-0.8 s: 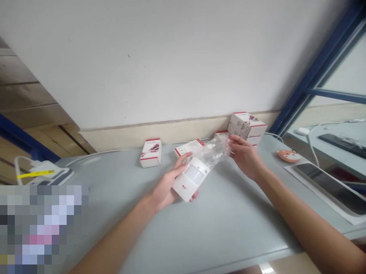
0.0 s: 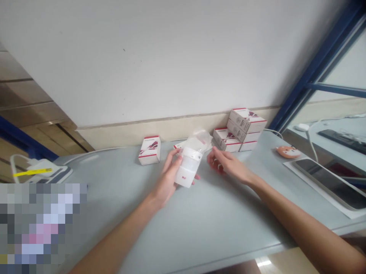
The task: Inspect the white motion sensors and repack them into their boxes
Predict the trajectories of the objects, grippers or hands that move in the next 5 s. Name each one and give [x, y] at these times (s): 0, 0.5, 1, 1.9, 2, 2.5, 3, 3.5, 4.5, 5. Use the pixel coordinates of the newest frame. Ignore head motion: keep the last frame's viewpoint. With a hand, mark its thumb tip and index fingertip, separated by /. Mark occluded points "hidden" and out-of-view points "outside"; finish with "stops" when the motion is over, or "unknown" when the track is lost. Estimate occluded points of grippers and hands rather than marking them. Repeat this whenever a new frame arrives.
white motion sensor: [188, 167] [199, 163] [197, 160] [198, 164] [198, 162] [198, 164] [186, 155] [184, 159] [185, 159] [191, 158]
clear plastic bag: [198, 143] [201, 143] [197, 147] [199, 158] [198, 159] [199, 164] [188, 158] [186, 160] [187, 159] [192, 158]
left hand: [185, 156]/[184, 150] [195, 172]/[188, 157] [195, 170]/[193, 156] [199, 177]/[195, 163] [199, 175]/[195, 161] [199, 172]/[195, 161] [190, 160]/[189, 156] [188, 158]/[185, 149] [190, 159]/[188, 147] [193, 173]/[180, 148]
right hand: [211, 149]/[211, 163] [204, 165]/[205, 160] [203, 171]/[200, 167] [202, 177]/[199, 168] [202, 177]/[199, 169] [201, 180]/[197, 169] [200, 172]/[203, 173] [199, 167]/[195, 169] [204, 157]/[208, 161] [209, 157]/[211, 158]

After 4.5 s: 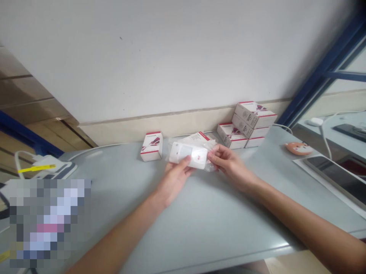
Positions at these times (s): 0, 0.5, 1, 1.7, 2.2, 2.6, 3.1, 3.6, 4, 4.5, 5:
white motion sensor: [188, 156] [194, 155] [196, 162] [193, 162] [194, 154] [189, 172] [216, 133] [220, 133] [222, 130] [219, 132] hidden
clear plastic bag: [190, 156] [196, 155] [196, 162] [193, 162] [195, 154] [189, 172] [217, 131] [220, 130] [223, 128] [221, 130] hidden
white and red cardboard box: [197, 140] [197, 140] [197, 140] [197, 140] [197, 140] [197, 140] [202, 143] [202, 151] [204, 152] [204, 152] [201, 151]
left hand: [193, 157]/[190, 143] [196, 170]/[183, 144] [194, 172]/[191, 155] [182, 151]/[194, 160] [185, 151]/[187, 154] [184, 152]/[188, 159] [194, 128]/[199, 135] [197, 164]/[196, 147] [203, 164]/[194, 148] [202, 160]/[192, 146] [206, 164]/[194, 138]
right hand: [208, 153]/[213, 158] [213, 154]/[216, 155] [212, 154]/[214, 157] [213, 154]/[214, 158] [213, 151]/[215, 156] [201, 185]/[209, 165] [213, 156]/[218, 130] [216, 147]/[218, 132] [220, 148]/[217, 132] [226, 140]/[226, 122] [222, 143]/[218, 128]

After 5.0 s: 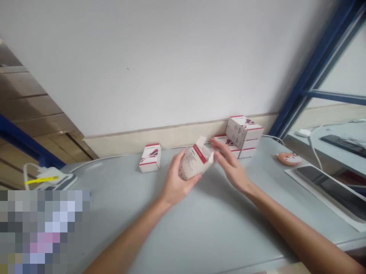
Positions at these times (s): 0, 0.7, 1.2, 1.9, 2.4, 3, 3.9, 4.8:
white and red cardboard box: [194, 162] [197, 171] [189, 168] [181, 166] [162, 158] [165, 155] stops
white and red cardboard box: [226, 144] [226, 144] [226, 144] [226, 144] [226, 144] [222, 146] [190, 161] [201, 169]
left hand: [201, 174]/[189, 150] [201, 185]/[198, 157] [203, 178]/[190, 152] [172, 156]/[173, 162] [150, 153]/[157, 157] [154, 154]/[158, 153] [199, 168]/[183, 150] [198, 179]/[207, 171]
right hand: [214, 154]/[211, 141] [222, 149]/[218, 139] [202, 172]/[193, 159] [190, 184]/[190, 162] [172, 167]/[166, 158] [217, 151]/[216, 141] [204, 155]/[194, 153] [221, 145]/[215, 145]

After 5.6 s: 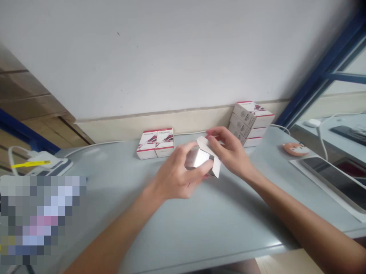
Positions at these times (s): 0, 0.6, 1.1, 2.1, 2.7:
white and red cardboard box: [202, 161] [188, 157] [187, 156] [189, 153] [191, 152]
small white mounting bracket: hidden [189, 145] [190, 146] [214, 151] hidden
left hand: [203, 171]/[212, 165] [195, 158]/[178, 142] [197, 158]/[181, 145] [196, 157]/[184, 146] [196, 161]/[197, 143]
right hand: [211, 136]/[208, 135] [210, 143]/[208, 145] [204, 157]/[199, 149] [212, 151]/[215, 152] [205, 150]/[203, 148]

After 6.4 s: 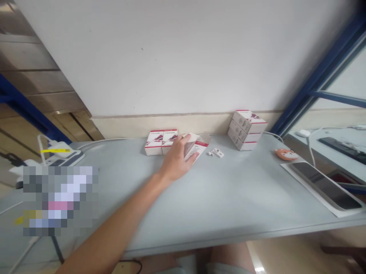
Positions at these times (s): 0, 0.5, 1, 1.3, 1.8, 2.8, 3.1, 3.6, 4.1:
white motion sensor: hidden hidden hidden hidden hidden [227, 127] [225, 128] [219, 132] [216, 136]
clear plastic bag: hidden hidden hidden hidden hidden [225, 127] [222, 129] [217, 133] [213, 138]
left hand: [195, 154]/[191, 136] [195, 154]/[190, 135] [194, 156]/[188, 138] [195, 158]/[196, 145] [197, 158]/[194, 138] [193, 151]/[190, 138] [191, 150]/[189, 140] [187, 150]/[187, 140] [191, 153]/[191, 145]

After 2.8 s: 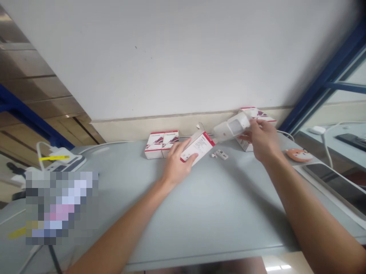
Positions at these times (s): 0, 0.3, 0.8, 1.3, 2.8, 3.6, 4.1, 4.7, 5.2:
white and red cardboard box: [197, 148] [196, 147] [192, 147] [195, 150] hidden [203, 141] stops
white motion sensor: [232, 127] [229, 129] [222, 133] [219, 138] [205, 152] [196, 160] [197, 152] [200, 167] [198, 175]
clear plastic bag: [229, 129] [226, 130] [220, 135] [216, 140] [221, 131] [191, 129] [198, 128] stops
left hand: [194, 154]/[191, 140] [193, 152]/[190, 142] [189, 153]/[188, 142] [192, 156]/[193, 147] [198, 149]/[201, 147] [191, 157]/[192, 151] [191, 151]/[191, 148] [194, 156]/[208, 156] [192, 165]/[210, 175]
right hand: [246, 115]/[246, 122] [244, 117]/[246, 123] [236, 122]/[240, 126] [234, 125]/[237, 128] [235, 120]/[235, 122] [201, 124]/[203, 122] [218, 116]/[213, 120] [204, 144]/[201, 155] [230, 119]/[224, 129]

